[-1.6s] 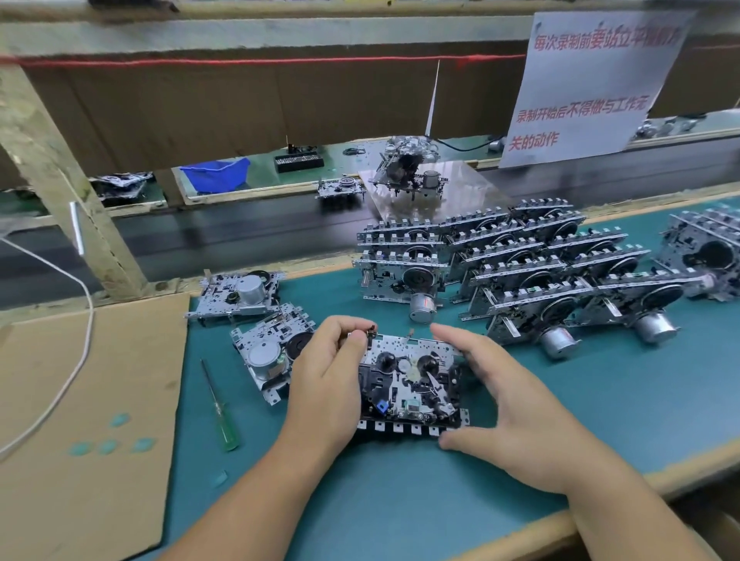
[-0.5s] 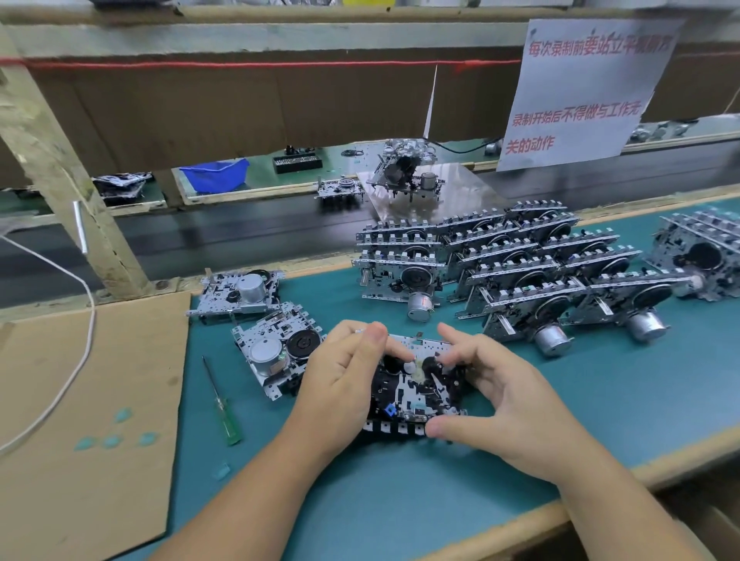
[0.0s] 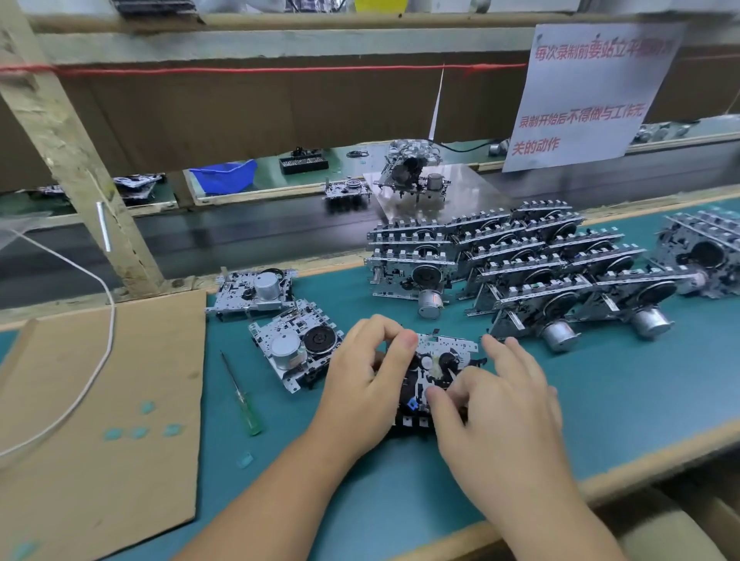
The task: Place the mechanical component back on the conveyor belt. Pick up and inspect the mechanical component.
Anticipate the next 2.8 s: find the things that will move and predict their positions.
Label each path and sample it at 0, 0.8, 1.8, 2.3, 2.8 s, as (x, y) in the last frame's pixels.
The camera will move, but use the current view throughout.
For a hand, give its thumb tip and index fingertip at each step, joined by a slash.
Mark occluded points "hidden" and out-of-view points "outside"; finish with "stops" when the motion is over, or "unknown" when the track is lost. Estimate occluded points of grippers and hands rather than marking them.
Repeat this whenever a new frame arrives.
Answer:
metal cassette mechanism: (435, 379) (421, 381) hidden hidden (417, 368)
small green cap: hidden (433, 391) (177, 459) (16, 502) (16, 502)
right hand: (424, 386)/(446, 416) (429, 392)/(427, 396) (146, 395)/(161, 405) (246, 427)/(229, 424) (438, 422)/(436, 341)

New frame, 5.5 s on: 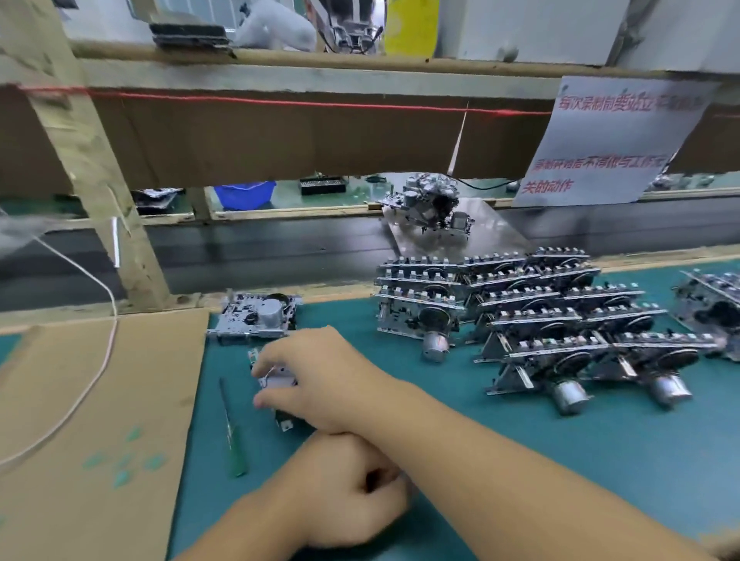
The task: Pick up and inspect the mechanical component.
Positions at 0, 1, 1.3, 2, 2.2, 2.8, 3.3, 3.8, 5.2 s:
metal cassette mechanism: (277, 382) (368, 391) (359, 396) (357, 398) (360, 397) (359, 394) (363, 386) (353, 394) (366, 378)
right hand: (255, 390)/(254, 362) (333, 443)/(371, 327) (324, 443)/(368, 338) (325, 438)/(362, 350) (327, 446)/(353, 341) (331, 444)/(348, 340) (385, 427)/(380, 331) (319, 446)/(343, 330) (359, 429)/(379, 322)

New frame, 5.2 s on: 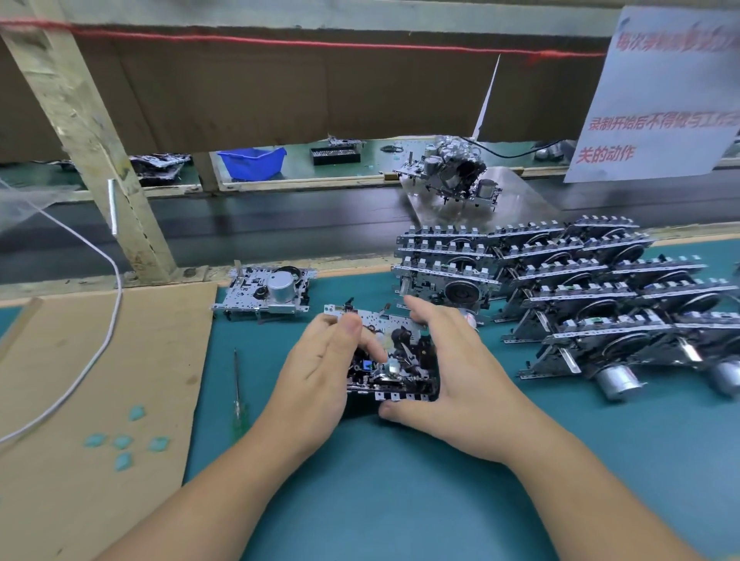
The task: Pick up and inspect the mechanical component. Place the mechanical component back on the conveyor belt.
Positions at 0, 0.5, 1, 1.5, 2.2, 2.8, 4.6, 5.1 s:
metal cassette mechanism: (387, 359) (391, 359) (390, 360) (375, 363) (371, 365) (369, 365) hidden (503, 413)
left hand: (347, 313)/(385, 359) (349, 315)/(387, 360) (358, 312)/(386, 356) (342, 311)/(362, 312) (325, 310)/(348, 309) (324, 309)/(346, 305) unknown
right hand: (379, 414)/(401, 297) (374, 422)/(393, 302) (366, 427)/(393, 298) (357, 421)/(383, 305) (380, 428)/(397, 292) (399, 414)/(398, 304) (109, 372)/(140, 363) (577, 443)/(574, 399)

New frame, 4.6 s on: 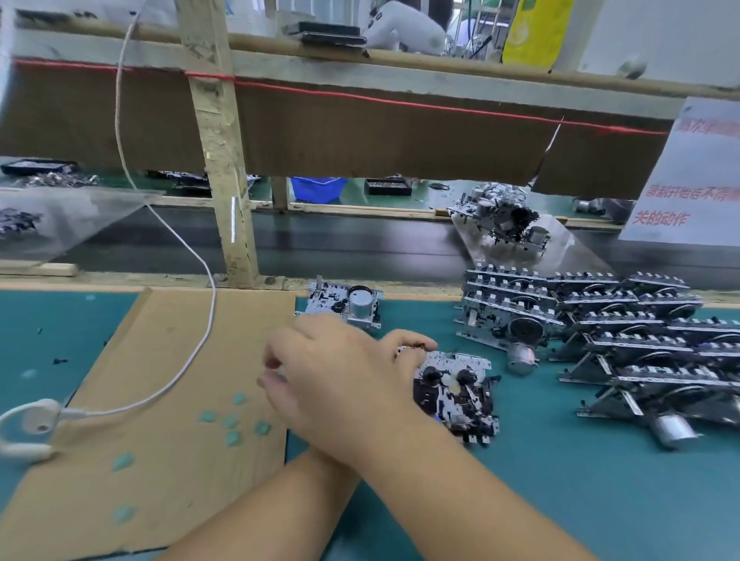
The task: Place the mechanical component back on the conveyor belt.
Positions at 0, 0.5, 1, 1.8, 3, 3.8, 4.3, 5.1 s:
metal cassette mechanism: hidden (612, 439) outside outside hidden hidden hidden outside
metal cassette mechanism: (499, 197) (499, 197) (499, 197) (499, 197) (499, 197) (499, 197) (500, 197) (510, 388)
metal cassette mechanism: (506, 217) (506, 217) (506, 217) (506, 217) (506, 210) (547, 252) stops
right hand: (262, 358)/(279, 354) (658, 470)/(655, 432) outside outside (484, 250)/(513, 244) (506, 228)/(537, 209) (468, 218)/(481, 201) (594, 343)/(558, 343)

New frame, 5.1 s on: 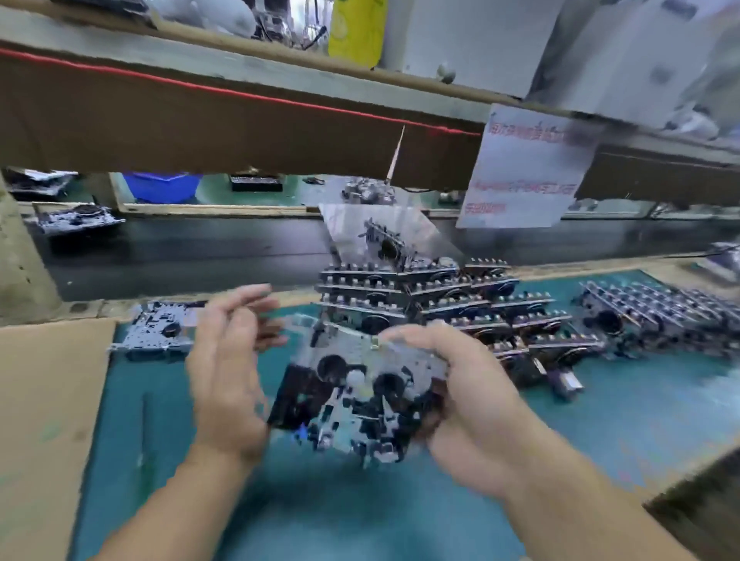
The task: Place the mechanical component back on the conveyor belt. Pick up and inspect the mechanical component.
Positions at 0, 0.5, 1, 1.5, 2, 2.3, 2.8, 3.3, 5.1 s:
metal cassette mechanism: (356, 391) (314, 449) (321, 447) (341, 422) (345, 425) (345, 431) (336, 432) (333, 431) (323, 438)
left hand: (247, 308)/(270, 293) (313, 388)/(320, 387) (318, 385)/(322, 391) (313, 377)/(300, 364) (322, 398)/(335, 435) (333, 407)/(341, 396) (308, 380)/(319, 384) (294, 376)/(310, 380) (319, 404)/(318, 386)
right hand: (398, 346)/(371, 350) (249, 559)/(313, 384) (258, 525)/(317, 394) (325, 489)/(358, 362) (318, 507)/(351, 374) (311, 512)/(347, 372) (316, 503)/(349, 376) (326, 507)/(345, 371) (328, 480)/(344, 491)

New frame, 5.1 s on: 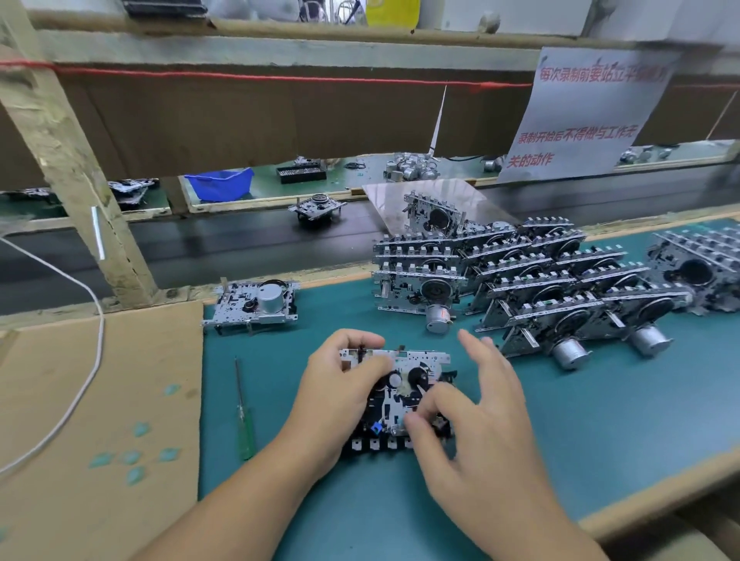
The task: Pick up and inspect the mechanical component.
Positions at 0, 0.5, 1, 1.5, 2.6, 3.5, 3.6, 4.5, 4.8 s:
metal cassette mechanism: (393, 399) (393, 401) (388, 416) outside (676, 263) hidden hidden hidden hidden
metal cassette mechanism: (434, 215) (434, 215) (434, 215) (434, 215) (434, 215) (428, 212) (426, 210) (411, 369) (413, 374)
left hand: (392, 359)/(389, 343) (379, 368)/(390, 353) (384, 350)/(388, 355) (628, 293)/(638, 316) (636, 366)/(628, 378) (350, 298)/(362, 310) (350, 296)/(358, 310) (397, 311)/(401, 323) (399, 317)/(399, 329)
right hand: (409, 424)/(425, 435) (409, 394)/(412, 398) (313, 353)/(302, 274) outside (660, 269)/(697, 266) (430, 232)/(453, 216) (431, 226)/(450, 208) (370, 417)/(383, 305) (382, 431)/(395, 310)

